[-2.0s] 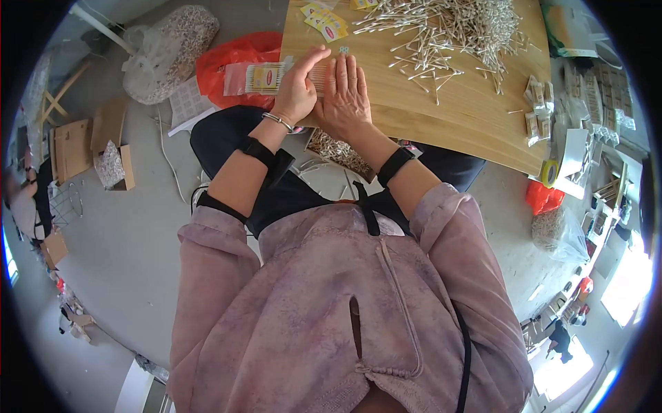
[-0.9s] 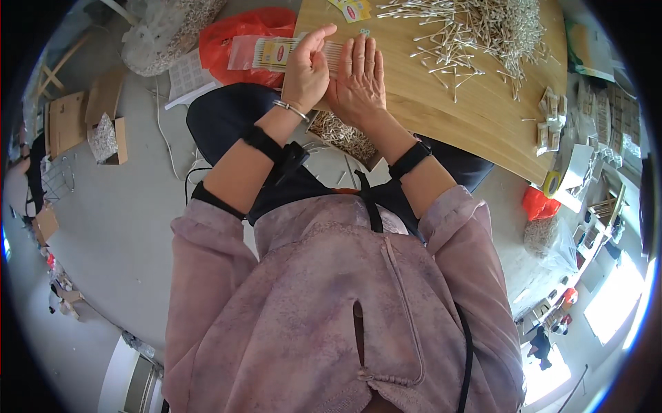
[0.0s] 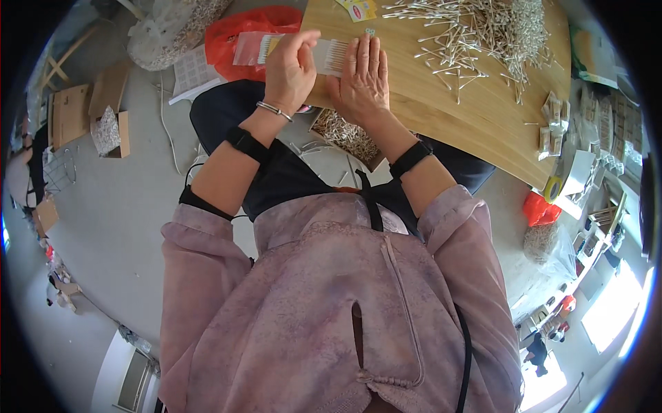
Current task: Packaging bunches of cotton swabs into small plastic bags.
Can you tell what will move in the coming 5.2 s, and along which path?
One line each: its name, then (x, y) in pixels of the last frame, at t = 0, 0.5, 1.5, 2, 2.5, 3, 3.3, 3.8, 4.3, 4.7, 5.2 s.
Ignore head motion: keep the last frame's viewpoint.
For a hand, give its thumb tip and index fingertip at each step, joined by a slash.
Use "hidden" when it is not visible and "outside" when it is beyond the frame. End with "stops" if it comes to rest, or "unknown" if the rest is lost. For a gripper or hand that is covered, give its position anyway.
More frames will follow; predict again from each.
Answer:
left hand: (304, 46)/(310, 31) (338, 91)/(338, 73) (339, 86)/(340, 64) (341, 82)/(338, 60) (342, 80)/(338, 57) (345, 77)/(340, 51) (345, 74)/(340, 47) (336, 69)/(336, 46) (338, 68)/(340, 46) (335, 67)/(337, 48) (327, 55)/(326, 42)

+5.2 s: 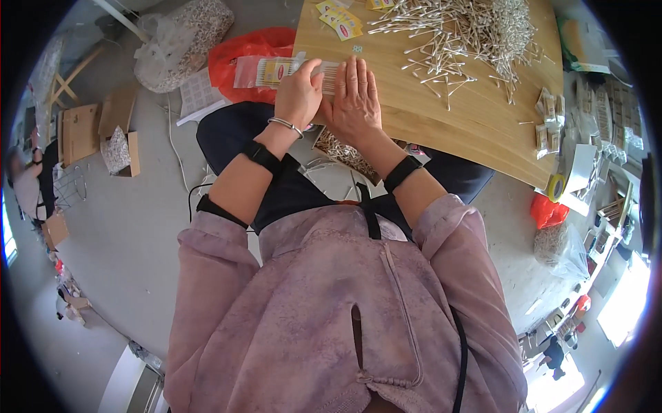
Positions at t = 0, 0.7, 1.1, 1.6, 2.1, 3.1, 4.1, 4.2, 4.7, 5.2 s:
small clear plastic bag with yellow label: (267, 72) (267, 72) (267, 72) (267, 72) (267, 72) (267, 72) (285, 76) stops
bunch of wooden cotton swabs: (331, 78) (328, 79) (325, 80) (321, 80) (322, 79) (321, 80) (304, 77) (302, 77) (304, 75) (296, 75)
left hand: (320, 74)/(319, 62) (316, 67)/(316, 47) (310, 62)/(316, 44) (309, 62)/(315, 44) (309, 62)/(316, 46) (307, 60)/(317, 52) (268, 58)/(284, 58) stops

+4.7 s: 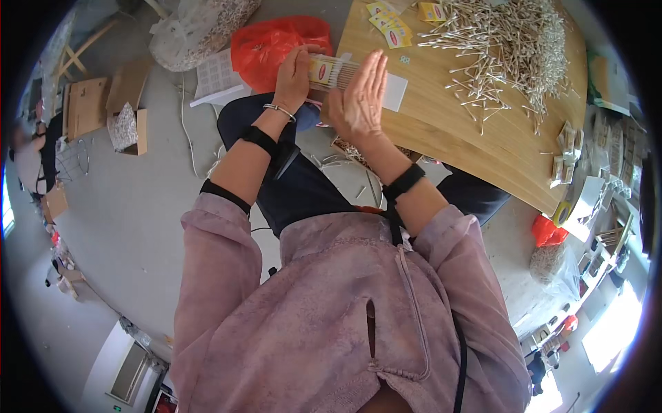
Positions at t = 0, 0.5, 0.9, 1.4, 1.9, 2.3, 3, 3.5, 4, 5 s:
bunch of wooden cotton swabs: (343, 74) (338, 75) (328, 74) (326, 72) hidden hidden hidden hidden hidden hidden
bunch of wooden cotton swabs: hidden hidden hidden hidden (482, 99) (416, 84) (402, 90) (394, 88) (400, 92) (395, 78)
left hand: (306, 50)/(320, 51) (305, 51)/(320, 51) (307, 53)/(323, 52) (308, 52)/(322, 53) (326, 46)/(326, 32) (391, 104)/(400, 84) (392, 101)/(402, 85) (370, 94)/(389, 77) (373, 95)/(397, 79) (382, 95)/(390, 69)
right hand: (333, 91)/(372, 54) (354, 68)/(378, 42) (339, 67)/(363, 38) (325, 67)/(352, 36) (467, 108)/(492, 101) (422, 99)/(426, 84) (432, 90)/(431, 79) (443, 80)/(444, 75) (424, 105)/(419, 93) (394, 93)/(398, 92)

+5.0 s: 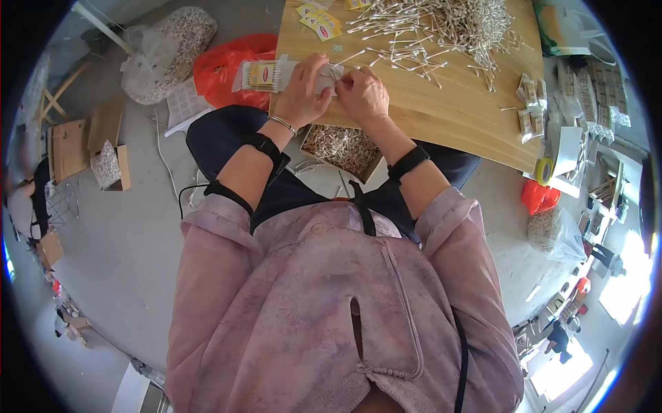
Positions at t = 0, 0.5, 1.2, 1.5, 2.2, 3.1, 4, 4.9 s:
bunch of wooden cotton swabs: (336, 71) (339, 61) (331, 56) (334, 55) (337, 65) (327, 78) (331, 78) (334, 83)
left hand: (327, 89)/(328, 63) (328, 91)/(323, 59) (331, 93)/(325, 66) (330, 91)/(325, 60) (333, 90)/(329, 84) (336, 96)/(321, 53) (339, 92)/(321, 73) (333, 90)/(333, 71)
right hand: (339, 85)/(343, 84) (341, 75)/(347, 73) (335, 66)/(336, 62) (336, 72)/(338, 68) (355, 118)/(353, 115) (337, 86)/(337, 78) (354, 82)/(355, 78) (341, 86)/(337, 81)

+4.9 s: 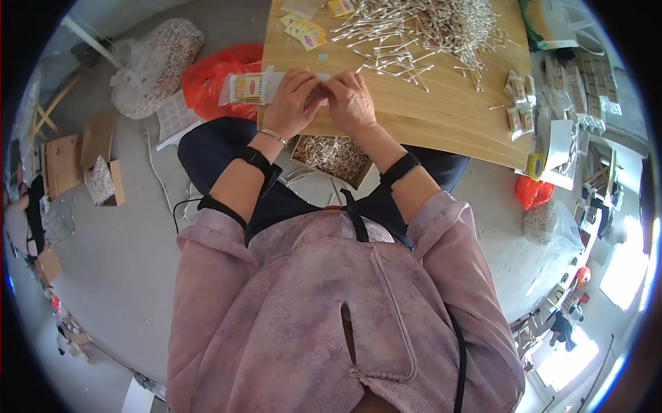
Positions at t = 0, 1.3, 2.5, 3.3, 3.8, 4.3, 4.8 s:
left hand: (321, 99)/(320, 79) (319, 101)/(314, 74) (320, 102)/(317, 87) (319, 98)/(320, 74) (320, 101)/(319, 74) (319, 102)/(319, 77) (292, 84)/(292, 64)
right hand: (329, 94)/(325, 89) (367, 78)/(365, 72) (353, 89)/(356, 83) (338, 88)/(338, 81) (350, 87)/(349, 82) (335, 88)/(328, 74) (303, 127)/(320, 87)

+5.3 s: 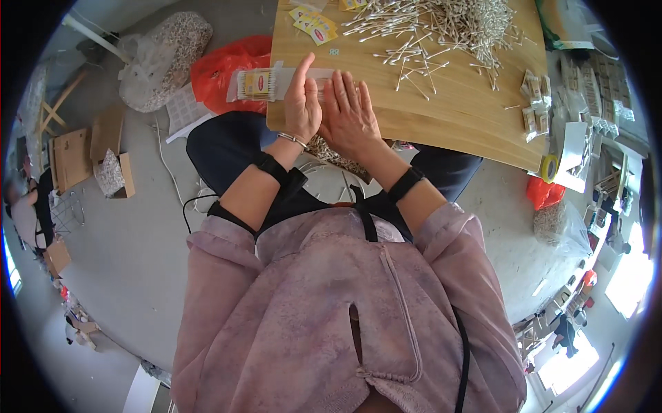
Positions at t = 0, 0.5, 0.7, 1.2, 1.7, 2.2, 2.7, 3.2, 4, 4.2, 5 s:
left hand: (313, 78)/(312, 56) (307, 75)/(307, 54) (314, 78)/(314, 57) (318, 76)/(318, 55) (308, 72)/(311, 53) (307, 71)/(307, 53) (302, 71)/(304, 51) (306, 70)/(308, 52) (307, 70)/(310, 52) (309, 70)/(312, 52) (303, 67)/(312, 52)
right hand: (317, 120)/(331, 79) (317, 112)/(330, 73) (317, 108)/(330, 70) (317, 119)/(335, 78) (314, 121)/(334, 79) (343, 88)/(364, 51) (325, 92)/(339, 56) (313, 104)/(329, 67) (327, 91)/(346, 56) (331, 95)/(343, 54) (312, 121)/(322, 76)

